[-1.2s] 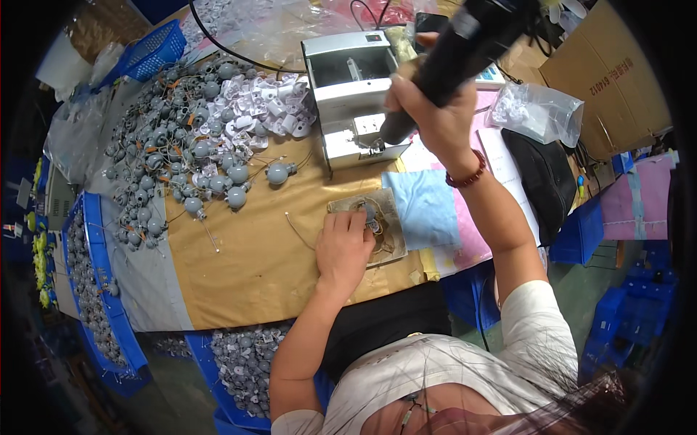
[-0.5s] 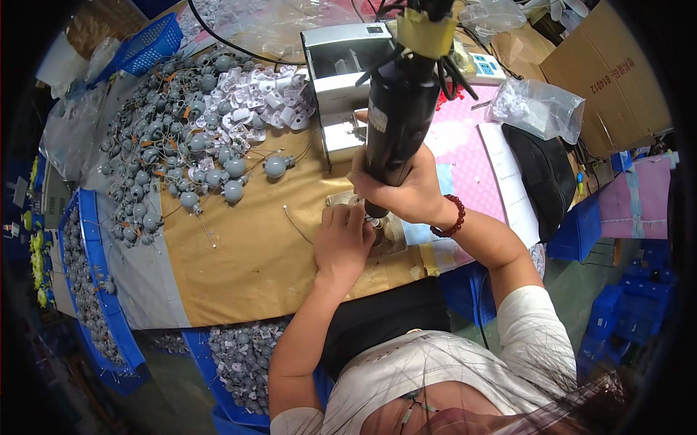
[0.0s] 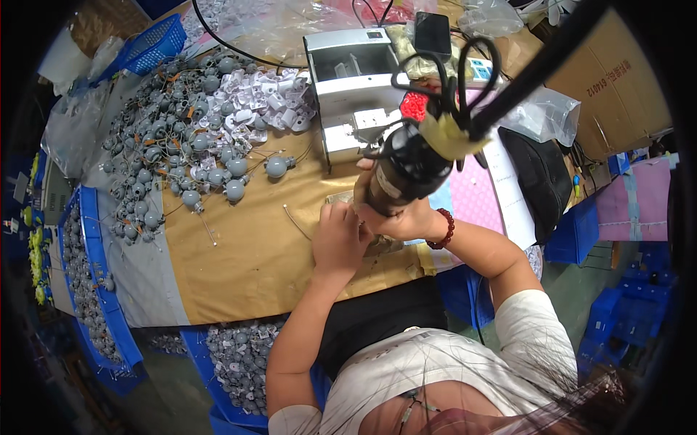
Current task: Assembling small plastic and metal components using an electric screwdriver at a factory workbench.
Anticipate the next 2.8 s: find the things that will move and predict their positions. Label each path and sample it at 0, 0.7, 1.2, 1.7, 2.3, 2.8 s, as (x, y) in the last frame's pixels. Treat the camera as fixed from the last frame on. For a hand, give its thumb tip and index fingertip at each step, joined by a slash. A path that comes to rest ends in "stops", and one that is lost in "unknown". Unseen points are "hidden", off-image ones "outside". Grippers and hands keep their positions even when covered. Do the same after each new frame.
black electric screwdriver: (402, 171) (399, 167) (418, 122) stops
left hand: (363, 228)/(358, 215) (364, 226)/(358, 212) (365, 231)/(363, 211) (364, 229)/(362, 212) (266, 348)/(260, 331) (291, 130)/(293, 118)
right hand: (359, 211)/(353, 170) (359, 211)/(359, 164) (396, 195)/(394, 174) (363, 171)/(362, 176) (442, 138)/(436, 140) (426, 130)/(427, 125)

